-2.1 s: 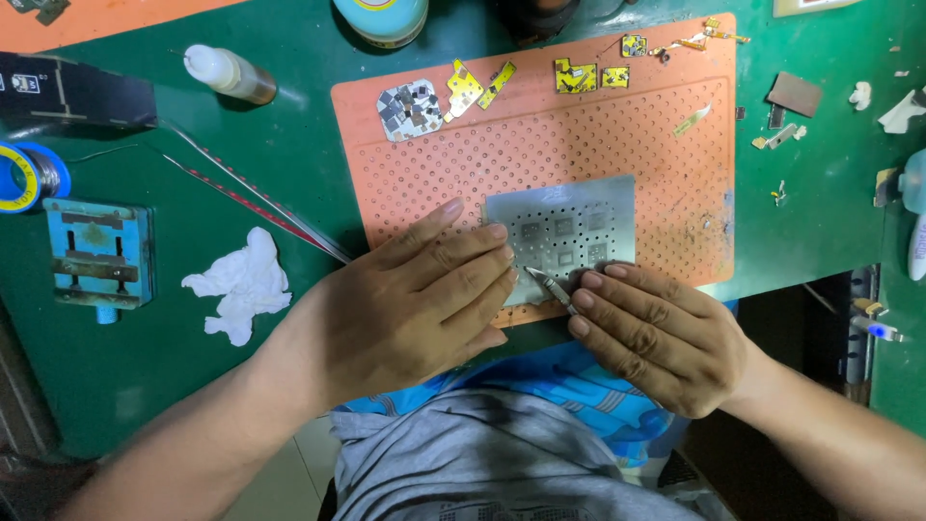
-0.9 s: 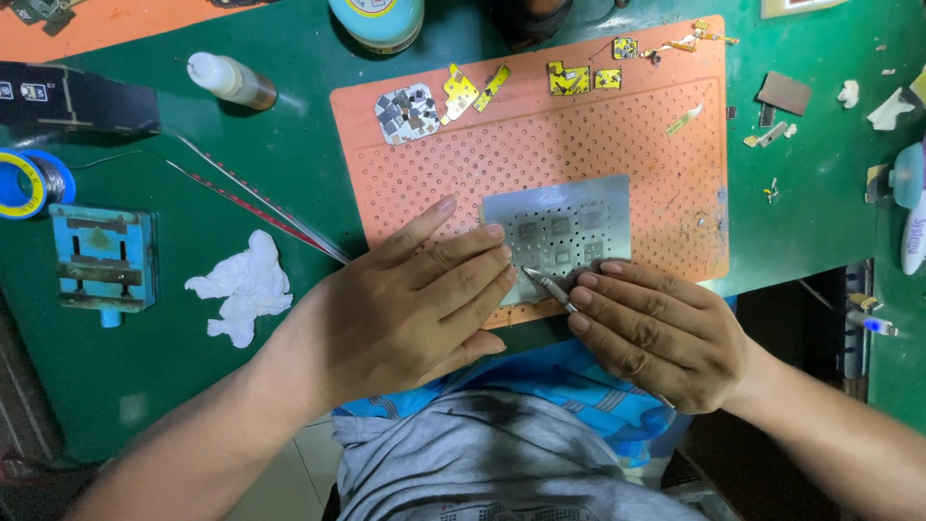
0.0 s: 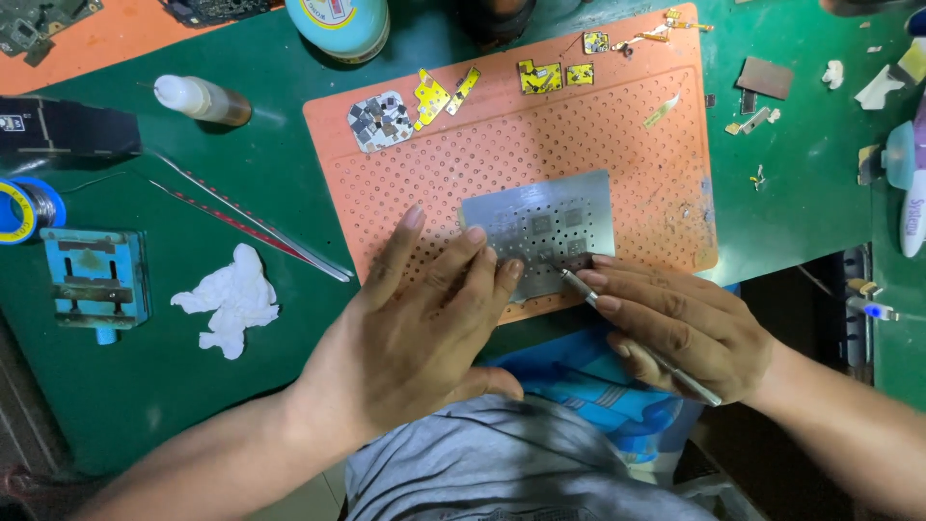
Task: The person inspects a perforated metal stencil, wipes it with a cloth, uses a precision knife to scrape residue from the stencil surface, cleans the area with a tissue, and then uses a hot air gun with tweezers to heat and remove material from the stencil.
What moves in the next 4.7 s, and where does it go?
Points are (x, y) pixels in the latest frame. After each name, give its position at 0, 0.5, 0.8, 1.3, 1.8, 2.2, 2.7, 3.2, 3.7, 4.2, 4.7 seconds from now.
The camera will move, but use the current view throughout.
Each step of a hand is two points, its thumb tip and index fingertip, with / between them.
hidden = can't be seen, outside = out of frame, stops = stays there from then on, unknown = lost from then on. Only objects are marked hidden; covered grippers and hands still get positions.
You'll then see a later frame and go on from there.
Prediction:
silver precision knife: (637, 334) (641, 325) (640, 333) (602, 335) (622, 337) (633, 331) (636, 330) (635, 329) (637, 333) (610, 333) (593, 330)
left hand: (524, 389)/(509, 265) (543, 379)/(525, 266) (531, 376)/(510, 271) (514, 387)/(501, 273) (529, 378)/(513, 271) (529, 390)/(518, 266) (541, 381)/(518, 267) (537, 374)/(523, 268) (547, 360)/(508, 258) (518, 389)/(497, 287) (523, 376)/(506, 268)
right hand: (622, 349)/(603, 306) (631, 341)/(615, 299) (621, 352)/(605, 316) (580, 351)/(570, 318) (603, 362)/(583, 317) (609, 353)/(596, 312) (611, 347)/(599, 309) (609, 346)/(597, 306) (610, 347)/(599, 307) (584, 351)/(571, 313) (571, 338)/(555, 315)

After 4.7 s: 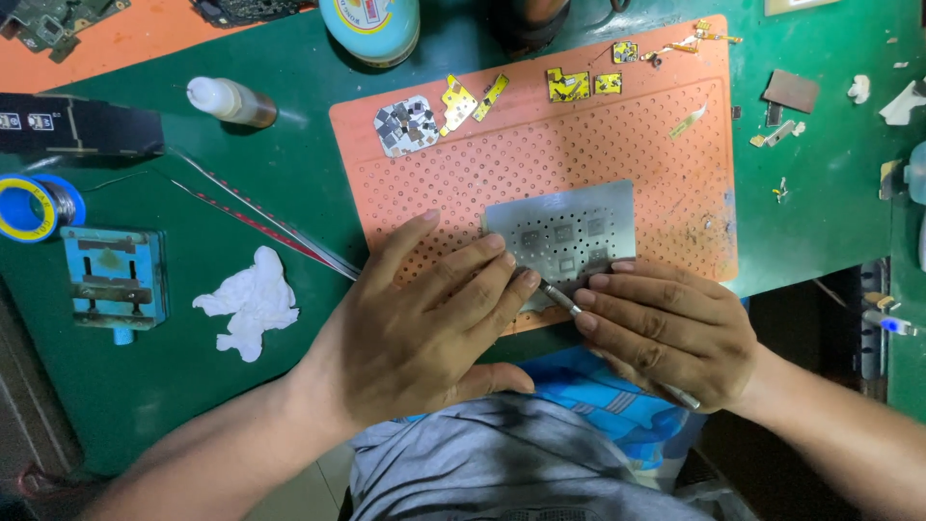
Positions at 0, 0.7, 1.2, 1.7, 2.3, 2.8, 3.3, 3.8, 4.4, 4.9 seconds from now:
silver precision knife: (615, 342) (610, 340) (641, 334) (642, 334) (647, 328) (661, 327) (663, 328) (656, 329) (672, 332) (678, 339)
left hand: (545, 387)/(530, 278) (546, 395)/(529, 282) (549, 401)/(530, 282) (555, 385)/(544, 281) (544, 379)/(527, 277) (576, 379)/(551, 269) (560, 367)/(537, 276) (560, 383)/(528, 275) (555, 393)/(529, 287) (572, 416)/(557, 307)
right hand: (592, 349)/(577, 326) (617, 359)/(575, 337) (636, 360)/(610, 327) (639, 362)/(613, 326) (644, 360)/(619, 318) (636, 326)/(635, 310) (637, 321)/(635, 303) (648, 333)/(633, 297) (637, 330)/(637, 312) (653, 335)/(643, 310)

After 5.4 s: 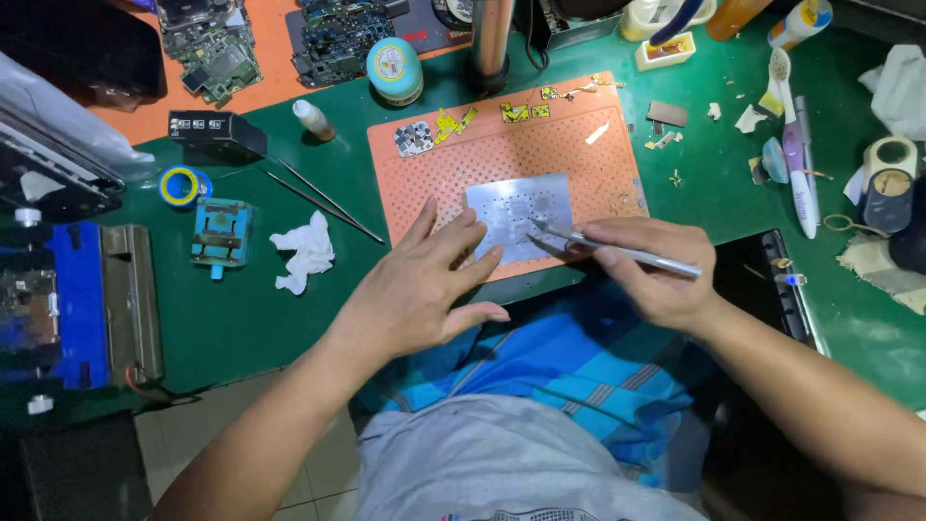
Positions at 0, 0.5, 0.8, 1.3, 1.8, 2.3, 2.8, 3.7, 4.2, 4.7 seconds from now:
silver precision knife: (615, 249) (564, 288) (592, 276) (680, 213) (726, 173) (724, 176) (733, 176) stops
crumpled white tissue: (305, 252) (305, 252) (305, 252) (305, 252) (311, 246) (318, 259) (568, 294) (516, 217) (530, 233) (535, 237)
left hand: (504, 316)/(500, 249) (510, 312)/(507, 235) (513, 311)/(498, 240) (527, 329)/(518, 261) (320, 295)/(323, 269) (315, 288)/(314, 273) (505, 325)/(503, 311) (467, 207)/(444, 202) (466, 205)/(434, 206) (439, 200)/(438, 203)
right hand: (601, 251)/(589, 233) (555, 292)/(534, 276) (575, 280)/(565, 265) (680, 224)/(661, 202) (704, 230)/(722, 194) (705, 222)/(715, 196) (569, 310)/(560, 293) (509, 248)/(490, 223) (571, 245)/(513, 234) (582, 241)/(519, 224)

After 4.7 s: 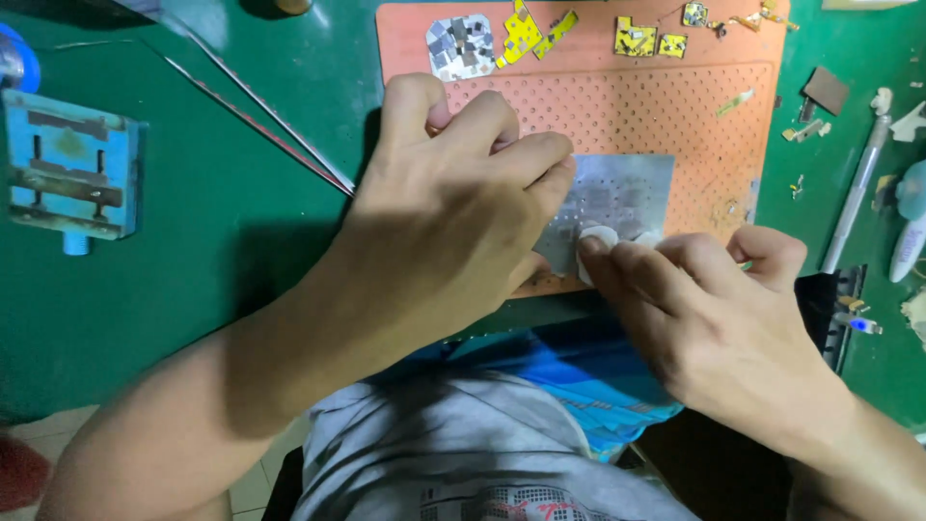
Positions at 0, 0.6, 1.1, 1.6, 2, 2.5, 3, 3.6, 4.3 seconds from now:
perforated metal stencil: (596, 216) (592, 212) (605, 249) (572, 246) (564, 237) (552, 226) (552, 226) (552, 226) (561, 223)
crumpled white tissue: (605, 242) (593, 236) (805, 402) (874, 355) (789, 280) outside outside outside outside
small yellow scrap of paper: outside outside outside outside outside outside outside outside (745, 238)
left hand: (509, 194)/(514, 207) (534, 276)/(612, 156) (623, 286)/(659, 252) (666, 418)/(592, 286) (583, 303)/(588, 225) (389, 244)/(367, 194) (381, 240)/(328, 324) (625, 328)/(606, 291) (574, 269)/(591, 250)
right hand: (681, 271)/(601, 230) (622, 269)/(579, 243) (837, 395)/(848, 396) (750, 363)/(844, 378) (712, 296)/(762, 296) outside outside outside (783, 241)/(787, 224)

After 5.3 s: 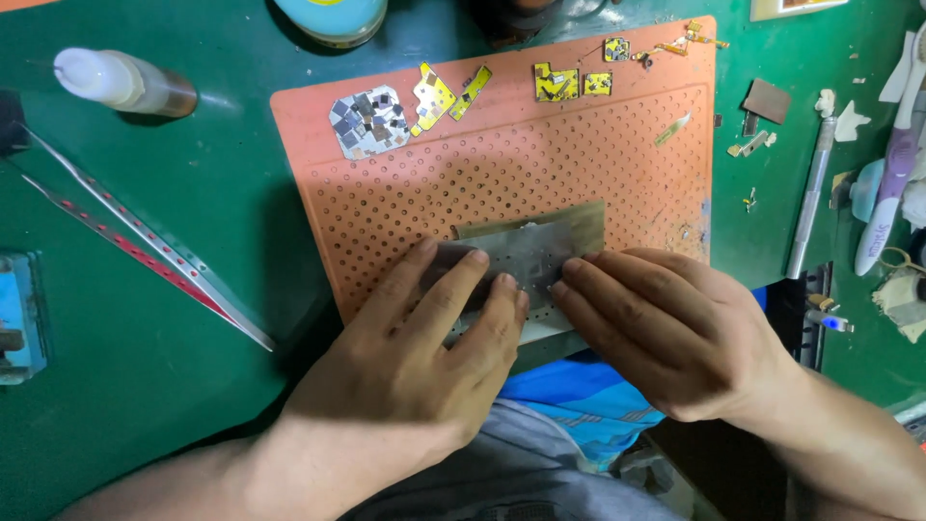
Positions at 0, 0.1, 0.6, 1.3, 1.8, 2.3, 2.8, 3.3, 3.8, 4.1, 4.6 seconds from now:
long metal tweezers: (148, 249) (148, 249) (148, 249) (148, 249) (148, 249) (148, 249) (148, 249) (148, 249) (148, 249) (162, 295) (433, 438)
small yellow scrap of paper: hidden hidden hidden hidden (530, 272) (544, 264) (562, 309) (717, 213) (832, 142) stops
left hand: (499, 342)/(513, 303) (501, 342)/(512, 303) (507, 357)/(517, 303) (492, 368)/(514, 316) (491, 373)/(515, 319) (493, 374)/(514, 317) (500, 402)/(520, 323) (562, 404)/(568, 400) (525, 349)/(471, 428) (107, 434)/(180, 376) outside
right hand: (599, 322)/(562, 292) (596, 322)/(560, 292) (594, 321)/(560, 291) (570, 343)/(538, 298) (557, 337)/(537, 286) (575, 325)/(553, 284) (582, 368)/(544, 324) outside outside outside/(862, 184) outside/(740, 507)

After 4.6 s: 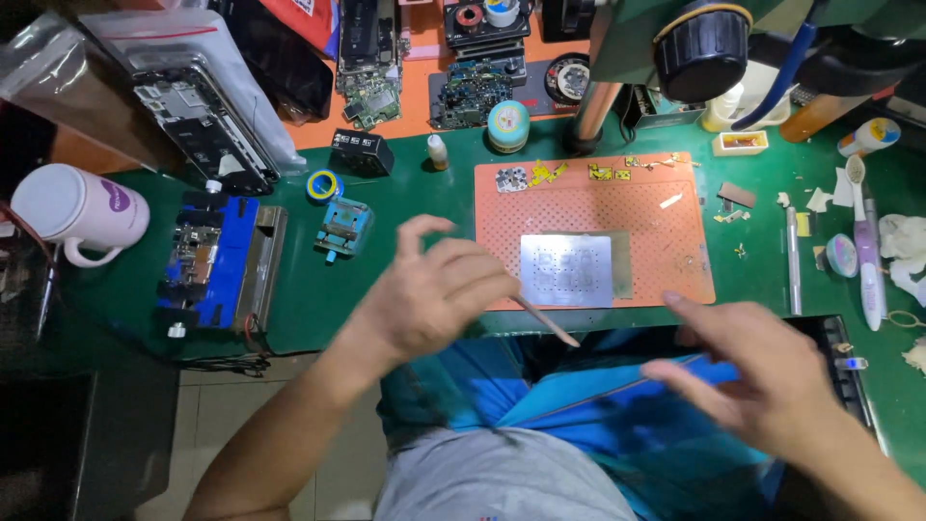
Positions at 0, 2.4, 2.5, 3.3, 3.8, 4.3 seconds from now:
perforated metal stencil: (566, 271) (569, 244) (566, 240) (567, 230) stops
long metal tweezers: (518, 301) (636, 265) (625, 255) (700, 267) (686, 279) (683, 286)
teal hot air gun: hidden (418, 195) (454, 141) (507, 100) (524, 114) (506, 124)
left hand: (495, 283)/(517, 286) (408, 69)/(385, 111) (454, 72)/(429, 126) (518, 69)/(499, 135) (518, 90)/(528, 143) (495, 108)/(517, 147)
right hand: (659, 374)/(675, 315) (610, 277)/(612, 260) (591, 282)/(609, 248) (706, 248)/(682, 230) (684, 251)/(669, 252) (683, 259)/(668, 258)

